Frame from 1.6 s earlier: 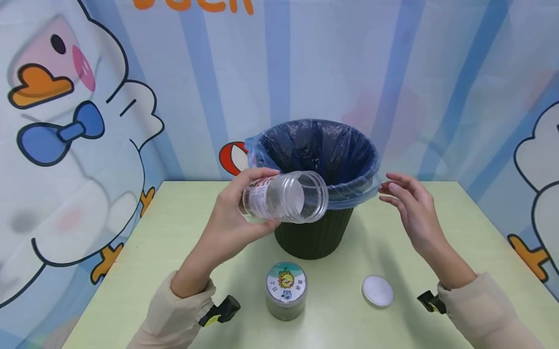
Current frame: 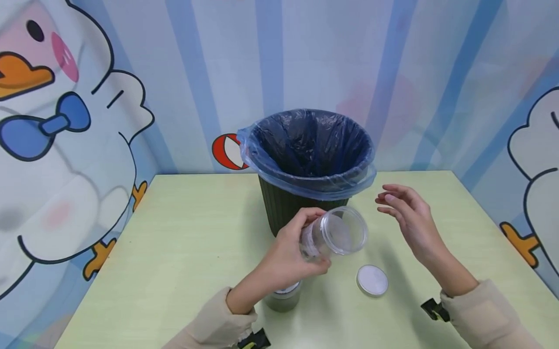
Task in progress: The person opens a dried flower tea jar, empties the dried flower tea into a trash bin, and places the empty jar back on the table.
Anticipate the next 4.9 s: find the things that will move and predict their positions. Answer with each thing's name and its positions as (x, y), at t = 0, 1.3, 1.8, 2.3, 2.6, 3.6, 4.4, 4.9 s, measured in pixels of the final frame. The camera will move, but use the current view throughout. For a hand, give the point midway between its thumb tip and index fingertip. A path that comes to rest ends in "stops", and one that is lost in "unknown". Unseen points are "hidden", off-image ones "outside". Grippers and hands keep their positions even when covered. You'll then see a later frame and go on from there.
empty clear plastic jar with label: (332, 235) (353, 266) (351, 270) (350, 272) (347, 271) stops
left hand: (324, 234) (344, 262) (344, 266) (343, 269) (341, 267) (339, 268) (327, 279) (322, 294)

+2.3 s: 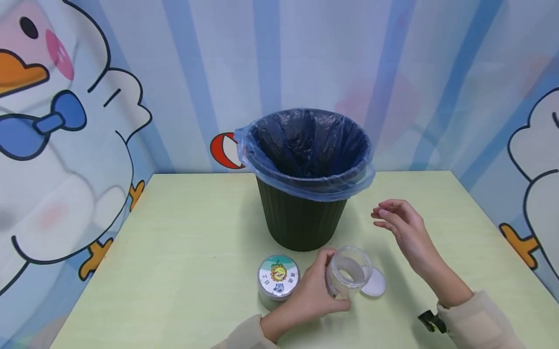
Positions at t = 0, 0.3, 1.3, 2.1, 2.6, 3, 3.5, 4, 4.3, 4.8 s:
left hand: (341, 270) (339, 268) (337, 269) (325, 280) (319, 295) (311, 304) (298, 309) (282, 316) (270, 315) (254, 290)
right hand: (372, 205) (370, 206) (366, 208) (364, 214) (368, 232) (374, 252) (367, 291) (334, 310) (315, 312) (290, 301)

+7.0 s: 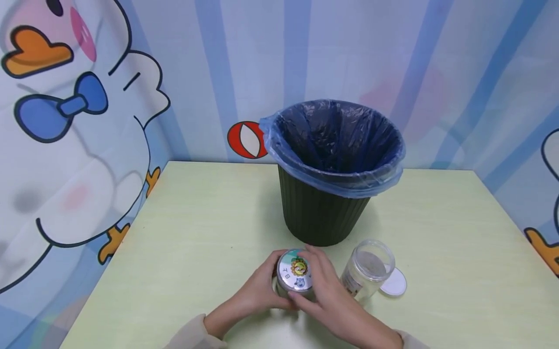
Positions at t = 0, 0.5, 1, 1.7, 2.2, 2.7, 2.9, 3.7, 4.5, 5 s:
clear jar of dried flower tea: (294, 284) (294, 284) (293, 284) (293, 279) (300, 272) (308, 260) (311, 256) (318, 237) (323, 229) (328, 225)
round lid with cartoon sunflower label: (298, 269) (297, 270) (298, 270) (301, 272) (313, 267) (327, 255) (332, 252) (342, 234) (349, 227) (355, 223)
left hand: (295, 268) (294, 269) (295, 269) (297, 270) (305, 263) (315, 252) (318, 249) (326, 231) (330, 223) (336, 219)
right hand: (292, 265) (289, 265) (289, 265) (290, 266) (300, 262) (313, 253) (318, 248) (327, 231) (332, 225) (342, 224)

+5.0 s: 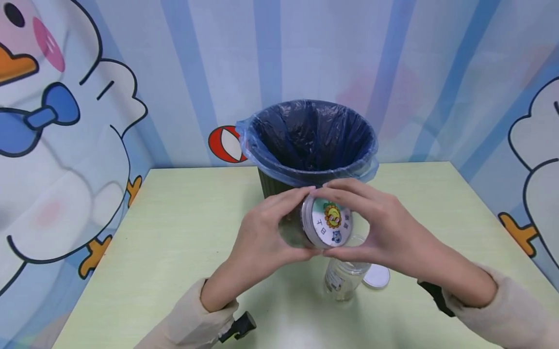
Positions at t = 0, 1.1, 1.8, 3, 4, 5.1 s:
right hand: (317, 221) (317, 231) (316, 207) (325, 223) (321, 208) (317, 207)

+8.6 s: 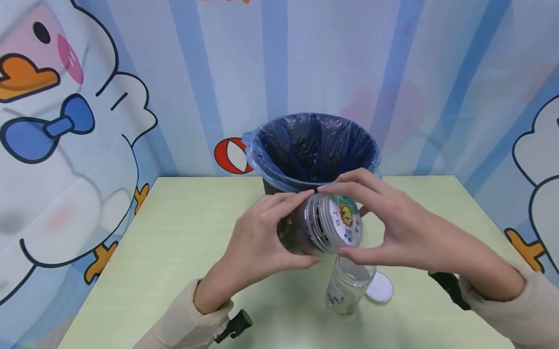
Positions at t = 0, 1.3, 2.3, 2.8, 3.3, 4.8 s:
clear jar of dried flower tea: (307, 226) (308, 228) (303, 231) (301, 232) (300, 232) (291, 231)
round lid with cartoon sunflower label: (343, 221) (383, 223) (410, 263) (417, 277) (416, 285) (416, 290)
left hand: (313, 222) (309, 224) (304, 228) (303, 229) (301, 229) (292, 228)
right hand: (326, 218) (360, 217) (383, 257) (390, 273) (393, 279) (388, 265)

